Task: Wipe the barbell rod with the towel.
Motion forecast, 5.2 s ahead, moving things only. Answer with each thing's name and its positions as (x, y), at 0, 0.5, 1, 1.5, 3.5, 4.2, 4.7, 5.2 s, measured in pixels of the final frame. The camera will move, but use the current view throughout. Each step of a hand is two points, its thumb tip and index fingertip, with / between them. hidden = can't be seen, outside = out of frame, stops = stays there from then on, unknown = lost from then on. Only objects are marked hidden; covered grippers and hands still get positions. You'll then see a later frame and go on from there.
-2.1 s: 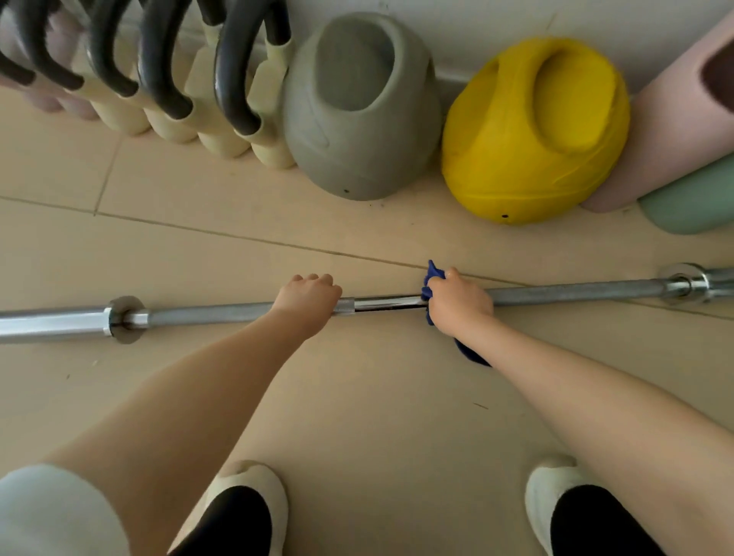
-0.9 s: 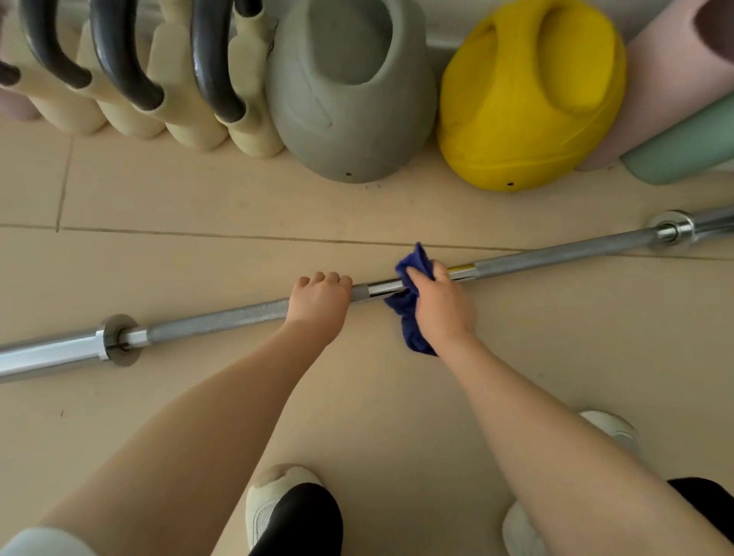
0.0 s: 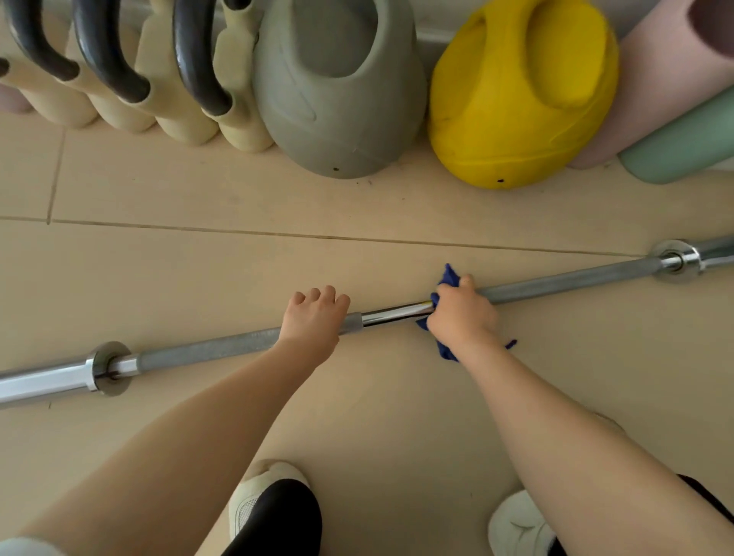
blue towel: (443, 310) (427, 310) (413, 307) (380, 313) (315, 325) (321, 332) (307, 325) (292, 329)
steel barbell rod: (417, 310) (417, 311) (417, 311) (417, 309) (416, 320) (409, 317) (397, 319) (394, 301)
left hand: (329, 325)/(337, 302) (327, 327)/(333, 315) (328, 326)/(332, 310) (313, 344)/(312, 315) (227, 347)/(241, 334) (184, 356)/(192, 335) (145, 390)/(160, 375) (156, 355)/(151, 345)
right hand: (438, 303)/(441, 294) (413, 316)/(412, 304) (399, 318)/(400, 305) (359, 278)/(354, 257) (334, 331)/(325, 311) (332, 326)/(322, 325) (315, 337)/(321, 309) (296, 324)/(292, 291)

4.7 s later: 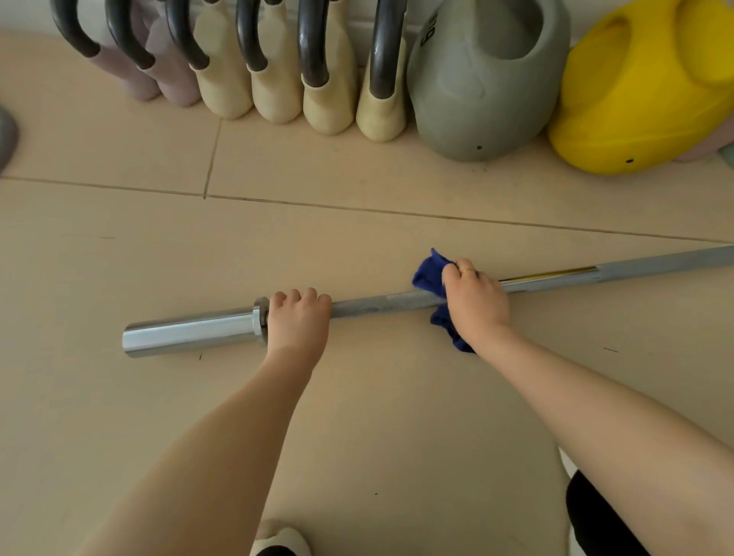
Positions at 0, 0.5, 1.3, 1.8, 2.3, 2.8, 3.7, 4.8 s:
blue towel: (440, 292) (425, 296) (350, 303) (345, 311) (377, 311) (406, 309) (431, 293) (387, 255)
steel barbell rod: (548, 279) (538, 265) (526, 271) (519, 282) (522, 278) (532, 275) (546, 265) (538, 233)
left hand: (297, 343)/(312, 329) (299, 316)/(297, 305) (267, 331)/(251, 274) (249, 350)/(259, 315) (246, 330)/(259, 289) (299, 312)/(308, 282) (323, 336)/(341, 315) (340, 291)/(342, 245)
right hand: (449, 304)/(454, 277) (431, 290)/(425, 262) (330, 294)/(329, 280) (345, 304)/(347, 287) (385, 298)/(384, 282) (420, 290)/(410, 274) (427, 278)/(411, 264) (389, 260)/(378, 258)

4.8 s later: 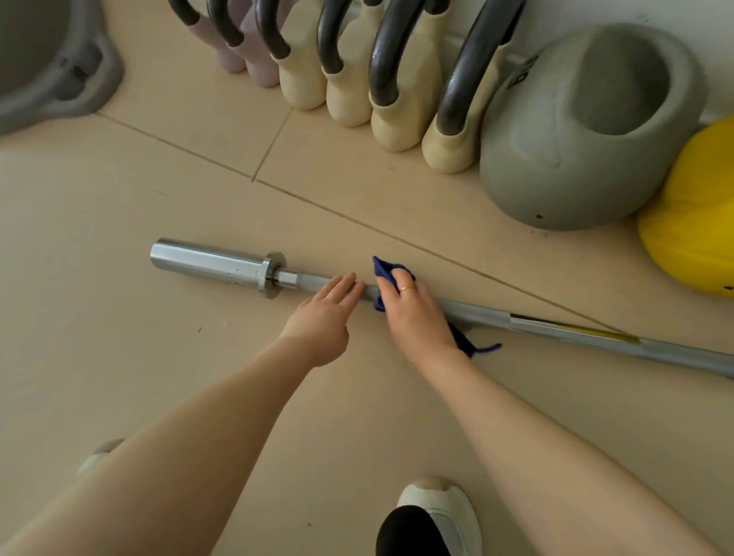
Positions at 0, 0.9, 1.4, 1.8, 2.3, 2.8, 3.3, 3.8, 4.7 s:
blue towel: (401, 296) (366, 295) (312, 286) (320, 299) (236, 253) (165, 243) (189, 256) (196, 277) (224, 275)
steel barbell rod: (573, 334) (549, 334) (523, 326) (484, 317) (441, 312) (370, 294) (358, 291) (365, 288) (358, 291)
left hand: (341, 316)/(360, 270) (269, 285)/(278, 243) (271, 284)/(281, 234) (269, 280)/(279, 231) (157, 249)/(156, 232) (129, 234)/(170, 242) (127, 238)/(165, 237) (155, 258)/(163, 248) (154, 257)/(164, 246)
right hand: (399, 303)/(393, 294) (355, 293)/(352, 275) (302, 285)/(304, 267) (333, 272)/(332, 264) (242, 269)/(243, 253) (171, 267)/(163, 242) (191, 245)/(195, 236) (194, 240)/(194, 242) (230, 251)/(234, 245)

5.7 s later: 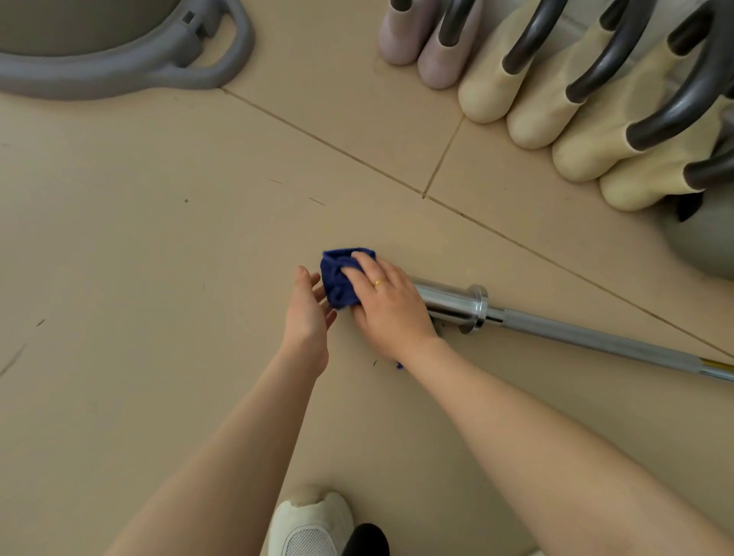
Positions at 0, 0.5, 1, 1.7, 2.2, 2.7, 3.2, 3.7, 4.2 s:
blue towel: (346, 279) (413, 305) (384, 286) (375, 290) (435, 316) (421, 265) (500, 297) (582, 312) (506, 262)
steel barbell rod: (726, 373) (726, 365) outside outside outside outside outside outside outside
left hand: (302, 270)/(329, 269) (346, 281)/(348, 273) (345, 283)/(345, 271) (343, 279)/(358, 280) (341, 265)/(336, 238) (370, 279)/(369, 225) (363, 274)/(372, 213) (489, 306)/(514, 256) (462, 301)/(483, 262)
right hand: (358, 297)/(350, 276) (418, 267)/(422, 267) (405, 285)/(396, 267) (383, 341)/(376, 342) (455, 333)/(457, 340) (441, 279)/(426, 262) (524, 308)/(521, 268) (625, 273)/(634, 269) (520, 309)/(513, 280)

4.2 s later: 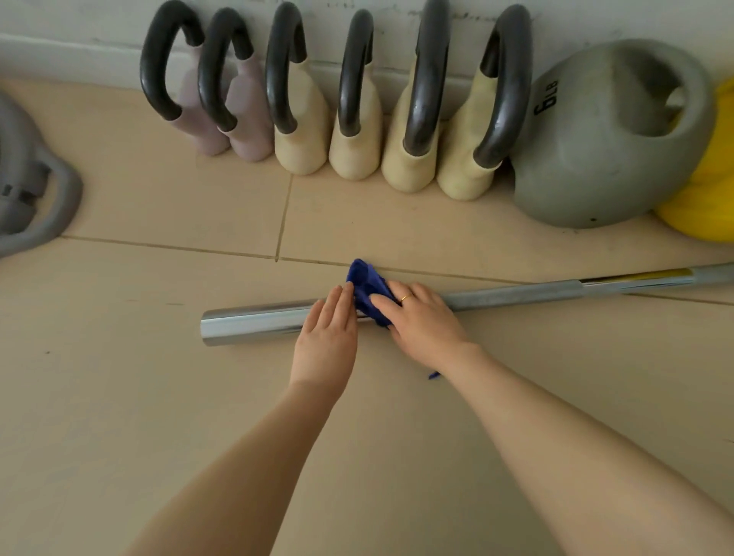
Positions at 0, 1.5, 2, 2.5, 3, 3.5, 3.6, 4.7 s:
blue towel: (370, 292) (456, 311) (488, 290) (541, 293) (457, 320) (415, 313) (385, 317) (425, 302)
steel barbell rod: (638, 281) (651, 281) (652, 284) (655, 286) (654, 291) (644, 297) (644, 298) (637, 278)
left hand: (339, 348)/(346, 302) (398, 311)/(416, 272) (419, 324)/(434, 297) (424, 309)/(437, 287) (358, 332)/(352, 281) (348, 344)/(341, 311) (345, 340)/(341, 311) (340, 321)/(339, 299)
right hand: (401, 332)/(384, 307) (470, 308)/(461, 281) (477, 314)/(467, 294) (515, 302)/(507, 287) (416, 313)/(417, 304) (402, 335)/(399, 320) (366, 348)/(364, 332) (404, 325)/(398, 299)

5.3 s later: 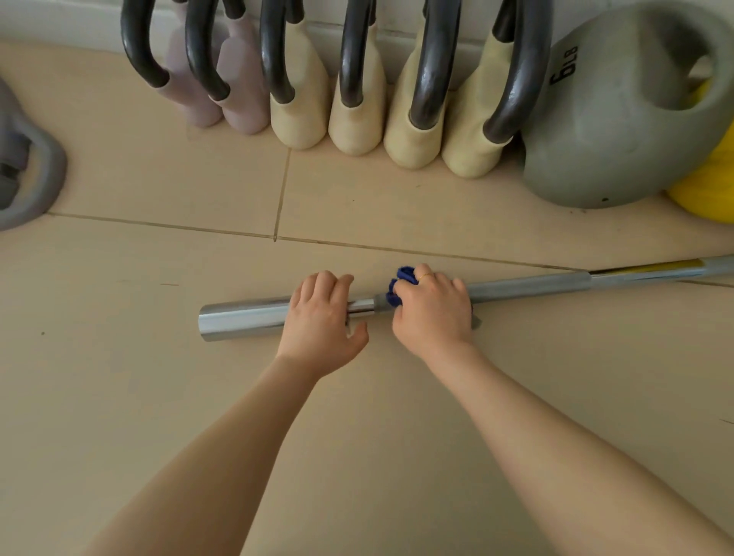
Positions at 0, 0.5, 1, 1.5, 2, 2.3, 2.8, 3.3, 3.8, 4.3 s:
blue towel: (405, 284) (437, 322) (444, 347) (463, 347) (529, 347) (509, 356) (548, 361) (525, 332) (497, 351) (412, 362)
steel barbell rod: (647, 273) (665, 322) (664, 337) (667, 338) (680, 342) (684, 344) (679, 347) (679, 347) (685, 353) (678, 369)
left hand: (362, 326)/(345, 295) (364, 370)/(368, 308) (362, 379)/(361, 324) (364, 383)/(356, 332) (385, 378)/(391, 336) (461, 360)/(455, 340) (453, 361)/(463, 352) (457, 360)/(461, 351) (461, 365)/(459, 347) (367, 422)/(364, 373)
right hand: (408, 319)/(407, 312) (441, 352)/(438, 336) (458, 339)/(452, 341) (474, 332)/(469, 326) (538, 333)/(534, 322) (512, 345)/(495, 335) (530, 345)/(515, 340) (539, 349)/(524, 334) (493, 359)/(485, 346) (395, 371)/(397, 363)

